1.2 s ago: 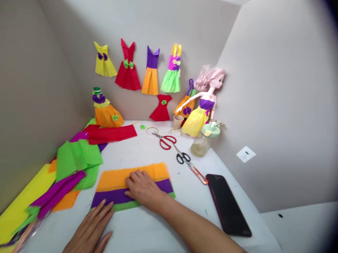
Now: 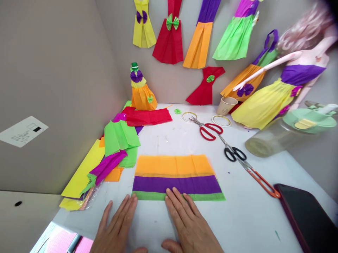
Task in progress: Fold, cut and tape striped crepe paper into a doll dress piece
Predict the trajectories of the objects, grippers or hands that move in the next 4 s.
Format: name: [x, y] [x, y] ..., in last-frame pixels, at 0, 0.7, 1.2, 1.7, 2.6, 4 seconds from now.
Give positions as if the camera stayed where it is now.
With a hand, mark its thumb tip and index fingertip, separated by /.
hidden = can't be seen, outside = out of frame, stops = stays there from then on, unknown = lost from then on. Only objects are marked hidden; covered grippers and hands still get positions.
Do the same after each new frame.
striped crepe paper sheet: [177, 179] [170, 179] [180, 184] [180, 180] [180, 184] [186, 187]
left hand: [145, 244]/[142, 202] [154, 239]/[152, 200] [192, 174]/[193, 158] [211, 158]/[207, 158] [218, 160]/[215, 162] [223, 163]/[216, 165]
right hand: [161, 243]/[163, 197] [210, 237]/[216, 203] [237, 189]/[225, 179] [234, 185]/[225, 173] [236, 181]/[229, 167] [235, 218]/[228, 190]

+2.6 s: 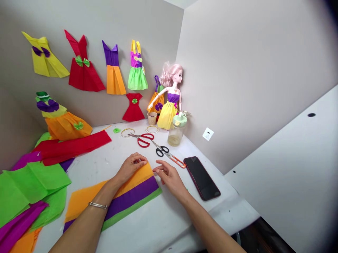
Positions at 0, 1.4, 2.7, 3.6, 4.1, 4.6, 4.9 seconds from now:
striped crepe paper sheet: [120, 197] [124, 197] [123, 204] [121, 204] [118, 222] [118, 175] [128, 174]
left hand: [147, 161]/[147, 163] [148, 161]/[146, 165] [104, 241]/[109, 210] [100, 211]/[106, 182] [99, 218]/[100, 205] [100, 174]/[93, 174] [98, 190]/[98, 195]
right hand: [156, 170]/[154, 163] [162, 197]/[156, 179] [163, 198]/[161, 181] [149, 193]/[148, 189] [148, 186]/[147, 184] [147, 165]/[146, 165] [153, 177]/[151, 176]

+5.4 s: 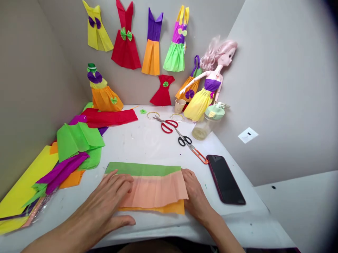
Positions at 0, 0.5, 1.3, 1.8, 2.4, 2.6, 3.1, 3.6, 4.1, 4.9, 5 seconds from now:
striped crepe paper sheet: [147, 187] [142, 186] [145, 169] [147, 169] [145, 165] [146, 162] [145, 162] [145, 161] stops
left hand: [133, 217]/[137, 189] [152, 200]/[158, 194] [157, 130]/[157, 132] [118, 232]/[132, 187] [114, 179]/[117, 179] [114, 174]/[114, 176] [112, 170]/[105, 178] [112, 171]/[105, 178] [113, 171]/[109, 171] [119, 181]/[138, 171] [130, 185]/[145, 173]
right hand: [177, 184]/[171, 188] [176, 187]/[169, 188] [178, 186]/[168, 184] [176, 186]/[168, 183] [176, 181]/[174, 183] [176, 175]/[179, 185] [176, 170]/[177, 177] [177, 167]/[177, 175] stops

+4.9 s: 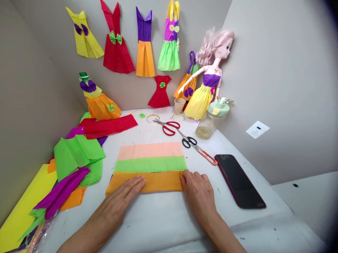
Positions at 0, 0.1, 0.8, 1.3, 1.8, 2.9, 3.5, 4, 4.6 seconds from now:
left hand: [123, 196]/[143, 183] [135, 200]/[151, 185] [157, 220]/[157, 185] [158, 218]/[156, 182] [158, 216]/[156, 182] [157, 215]/[156, 184] [157, 215]/[156, 183] [157, 214]/[156, 183] [163, 225]/[156, 186]
right hand: [186, 175]/[185, 183] [186, 175]/[185, 183] [184, 172]/[186, 180] [185, 171]/[186, 180] [185, 171]/[186, 178] [151, 236]/[158, 193] [169, 221]/[173, 189] [189, 207]/[188, 184] [163, 182]/[160, 187]

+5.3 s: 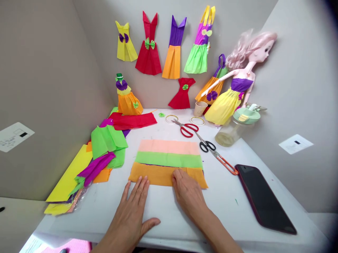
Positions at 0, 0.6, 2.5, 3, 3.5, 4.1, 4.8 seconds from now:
left hand: [158, 218]/[150, 182] [138, 207]/[131, 178] unknown
right hand: [178, 178]/[175, 182] [177, 178]/[175, 182] [176, 177]/[174, 181] [175, 179]/[174, 182] [176, 179]/[175, 182] [174, 178]/[174, 182] [213, 187]/[210, 188]

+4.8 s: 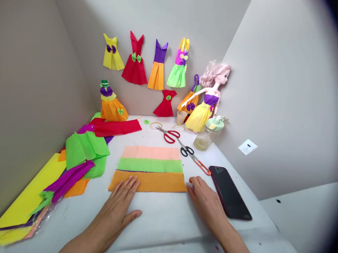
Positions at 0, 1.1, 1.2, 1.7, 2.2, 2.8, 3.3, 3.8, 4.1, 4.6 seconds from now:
striped crepe paper sheet: [150, 169] [146, 172] [147, 172] [145, 176] [145, 179] [144, 186] stops
left hand: [138, 208]/[140, 182] [141, 157]/[144, 147] [141, 156]/[142, 149] [128, 156]/[130, 147] [125, 158]/[123, 160] [120, 161]/[121, 165] [119, 162]/[122, 165] [133, 170]/[125, 167] [132, 172]/[136, 176] [143, 174]/[140, 176]
right hand: [191, 187]/[189, 189] [166, 159]/[169, 151] [167, 159]/[169, 153] [175, 164]/[174, 155] [178, 170]/[177, 172] [183, 176]/[176, 177] [181, 178]/[175, 177] [185, 177]/[176, 175] [182, 177]/[176, 178] [186, 178]/[178, 176]

